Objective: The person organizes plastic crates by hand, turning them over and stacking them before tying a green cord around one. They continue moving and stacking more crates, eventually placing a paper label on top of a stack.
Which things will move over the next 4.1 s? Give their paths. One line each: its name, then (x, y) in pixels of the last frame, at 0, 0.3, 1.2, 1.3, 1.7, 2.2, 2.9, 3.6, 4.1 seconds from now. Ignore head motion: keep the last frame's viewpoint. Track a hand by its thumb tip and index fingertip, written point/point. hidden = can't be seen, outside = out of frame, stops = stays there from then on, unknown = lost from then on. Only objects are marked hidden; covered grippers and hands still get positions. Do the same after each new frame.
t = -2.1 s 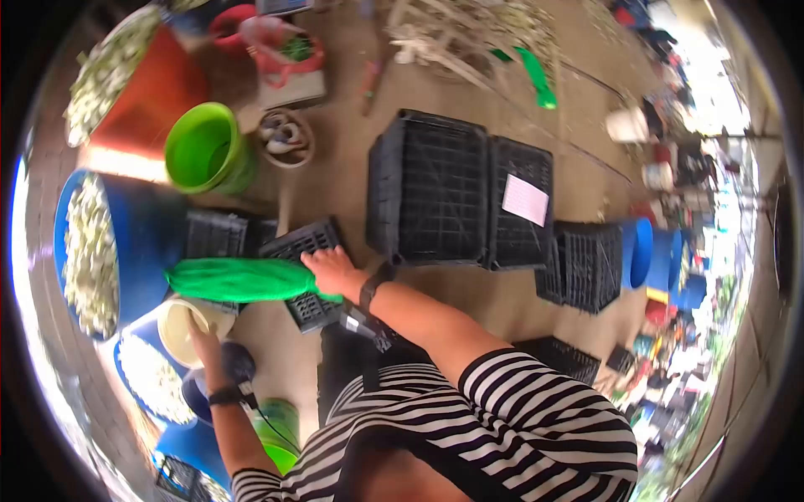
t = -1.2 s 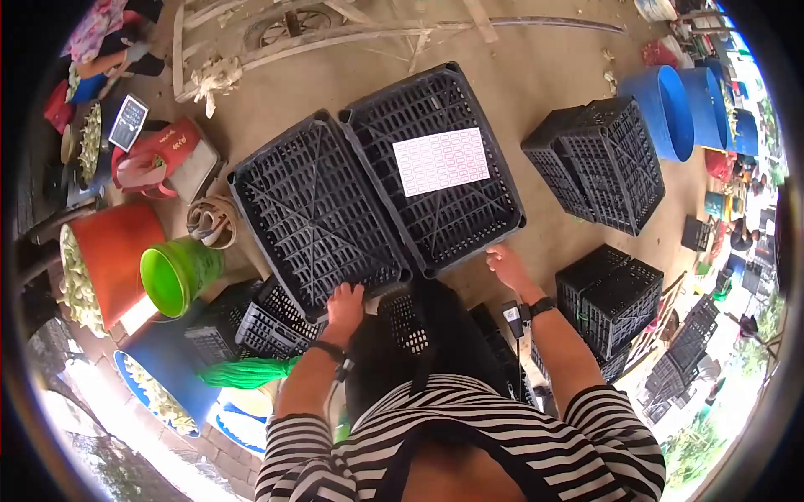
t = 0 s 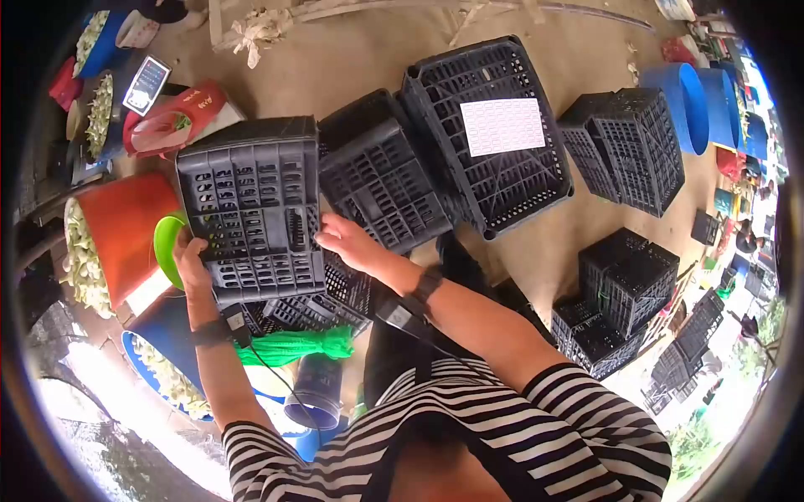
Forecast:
black plastic crate: (251, 207) (233, 215) (265, 203) (270, 204) (268, 198) stops
black plastic crate: (383, 182) (383, 182) (383, 182) (383, 182) (383, 182) (381, 190) (416, 225) (447, 368) (414, 365)
black plastic crate: (356, 115) (356, 115) (356, 115) (356, 115) (356, 115) (356, 115) (356, 115) (356, 115) (374, 173)
left hand: (198, 242)/(201, 226) (194, 263)/(196, 258) (233, 230)/(232, 225) (242, 235)/(239, 231) (343, 247)/(337, 230) (354, 223)/(341, 223) (379, 286)/(385, 281) (454, 442)/(452, 431) (411, 462)/(405, 451)
right hand: (316, 239)/(306, 226) (264, 212)/(257, 203) (295, 199)/(292, 179) (307, 209)/(300, 194) (518, 251)/(514, 242) (542, 198)/(543, 195) (567, 202)/(568, 209) (463, 236)/(462, 234) (423, 228)/(415, 222)

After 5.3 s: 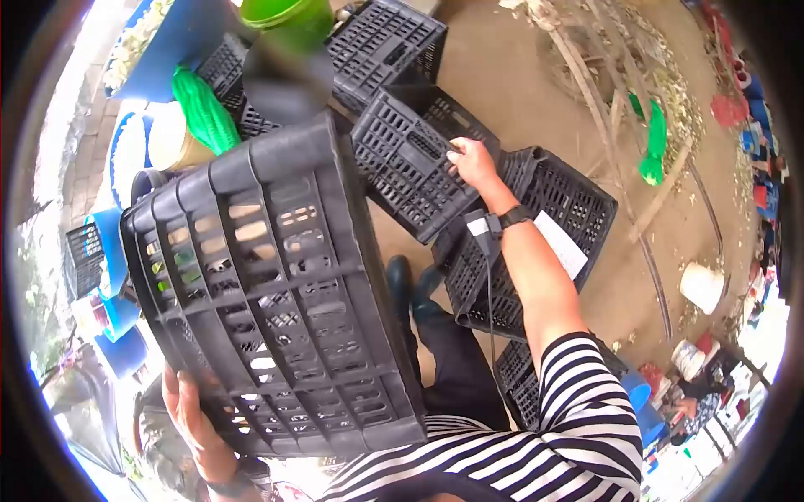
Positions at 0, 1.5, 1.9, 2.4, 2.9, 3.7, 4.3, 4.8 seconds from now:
black plastic crate: (276, 289) (410, 217) (363, 191) (361, 198) (359, 205) stops
black plastic crate: (421, 161) (687, 94) (663, 194) (560, 271) (529, 201) hidden (548, 40) (571, 49)
left hand: (180, 372)/(187, 350) (331, 254)/(329, 239) (338, 235)/(315, 220) (273, 99)/(326, 88) unknown

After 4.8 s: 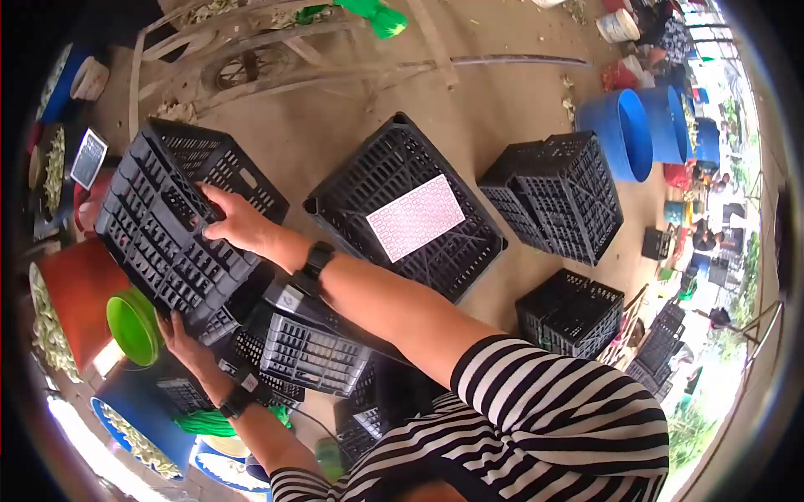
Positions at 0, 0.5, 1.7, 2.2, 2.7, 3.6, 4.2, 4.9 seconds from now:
black plastic crate: (188, 220) (262, 238) (281, 235) stops
black plastic crate: (404, 211) (404, 211) (409, 228) (394, 228) (412, 231) (555, 293) (527, 294) (521, 286)
black plastic crate: hidden hidden hidden hidden (567, 271) (567, 271) (470, 230) (495, 258)
left hand: (175, 311)/(162, 301) (241, 292)/(230, 281) (464, 301)/(456, 273) (414, 253)/(405, 233) (480, 258)/(481, 217) (524, 306)/(520, 298) (413, 254)/(405, 245) (502, 321)/(502, 305)
right hand: (208, 230)/(190, 183) (336, 248)/(320, 231) (505, 269)/(504, 267) (507, 267)/(499, 258) (547, 295)/(535, 274) (607, 288)/(601, 290) (564, 314)/(565, 307) (526, 261)/(522, 251)

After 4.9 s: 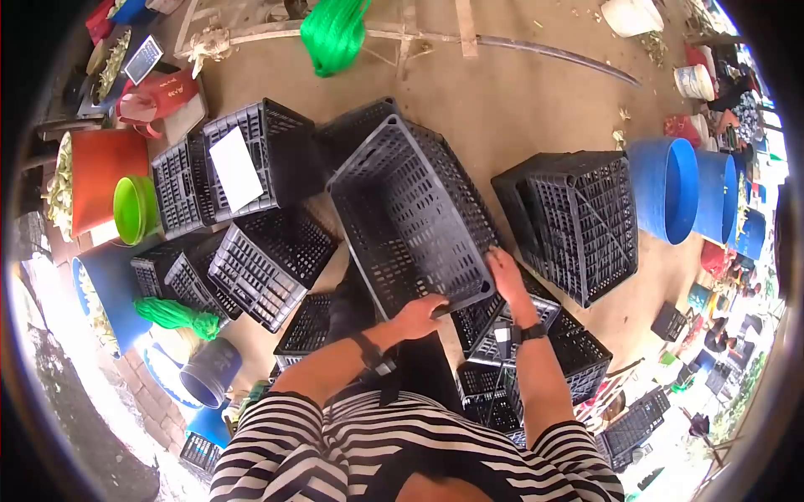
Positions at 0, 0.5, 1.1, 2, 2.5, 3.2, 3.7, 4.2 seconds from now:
black plastic crate: (415, 216) (420, 210) (509, 217) (494, 146) (485, 127) (493, 160) (509, 149) (490, 144)
green cord bundle: (334, 33) (334, 33) (334, 33) (334, 33) (334, 33) (396, 84) outside (371, 25)
left hand: (435, 313)/(441, 296) (464, 179)/(450, 167) (490, 293)/(518, 271) (394, 236)/(402, 225) (409, 114)/(415, 86) (414, 108)/(417, 96) outside (325, 38)/(328, 33)
right hand: (489, 257)/(491, 247) (475, 289)/(479, 274) (553, 189)/(557, 154) (533, 158)/(524, 132) (561, 124)/(549, 100) (556, 224)/(556, 207) (549, 205)/(548, 184) (542, 183)/(539, 162)

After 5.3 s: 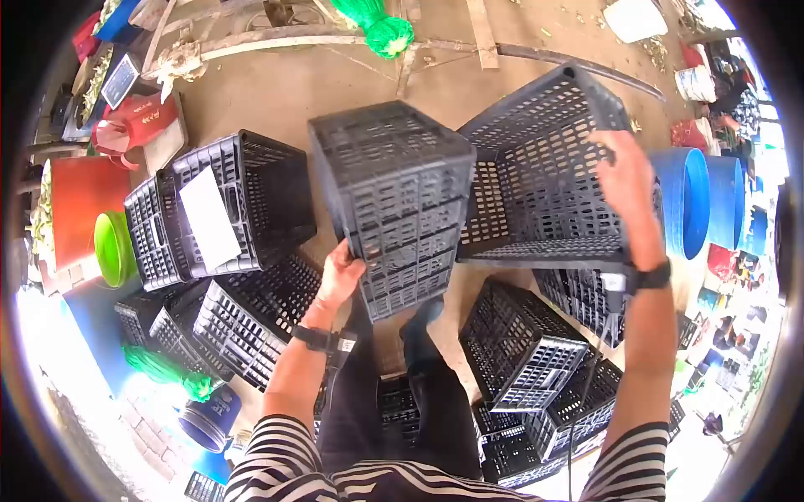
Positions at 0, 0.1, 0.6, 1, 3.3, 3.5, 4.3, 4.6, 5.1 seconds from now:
black plastic crate: (553, 176) (537, 173) (495, 188) stops
black plastic crate: (392, 201) (405, 195) (377, 230) (405, 288) (357, 208) (361, 228) (426, 228) stops
black plastic crate: (584, 295) (584, 295) (584, 295) (584, 295) (584, 295) (584, 295) (584, 295) (649, 270) (647, 253)
left hand: (361, 262)/(371, 242) (369, 273)/(376, 256) (364, 319)/(364, 299) (344, 312)/(358, 302) (335, 318)/(332, 314) (336, 330)/(339, 307) (541, 314)/(550, 301) (629, 293)/(629, 288) (694, 285)/(695, 265)
right hand: (609, 161)/(597, 138) (564, 173)/(552, 154) (475, 239)/(454, 221) (468, 266)/(462, 245) (436, 289)/(437, 282) (430, 306)/(428, 292) (610, 371)/(613, 362) (622, 339)/(624, 339) (689, 291)/(691, 294)

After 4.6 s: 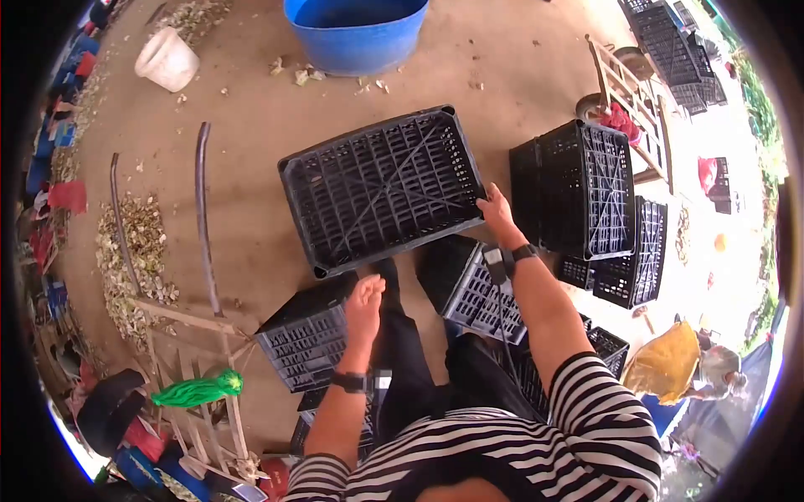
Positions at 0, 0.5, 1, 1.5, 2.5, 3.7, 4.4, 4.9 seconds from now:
black plastic crate: (381, 188) (359, 195) (281, 226) (262, 238) (265, 244) stops
black plastic crate: hidden (397, 197) (397, 197) (397, 197) (392, 132) (528, 175) (512, 176) (516, 177)
black plastic crate: hidden hidden (451, 144) (451, 144) (451, 144) (451, 144) (400, 164) (414, 146)
left hand: (377, 294)/(377, 280) (362, 205)/(338, 191) (235, 234)/(227, 223) (228, 248)/(225, 246) (354, 205)/(333, 190) (366, 252)/(364, 247) (340, 223)/(331, 217) (340, 220)/(337, 216)
right hand: (479, 201)/(486, 186) (357, 253)/(366, 235) (359, 234)/(361, 222) (305, 226)/(309, 226) (381, 138)/(371, 136) (582, 124)/(574, 141) (545, 145)/(541, 153) (541, 157)/(550, 149)

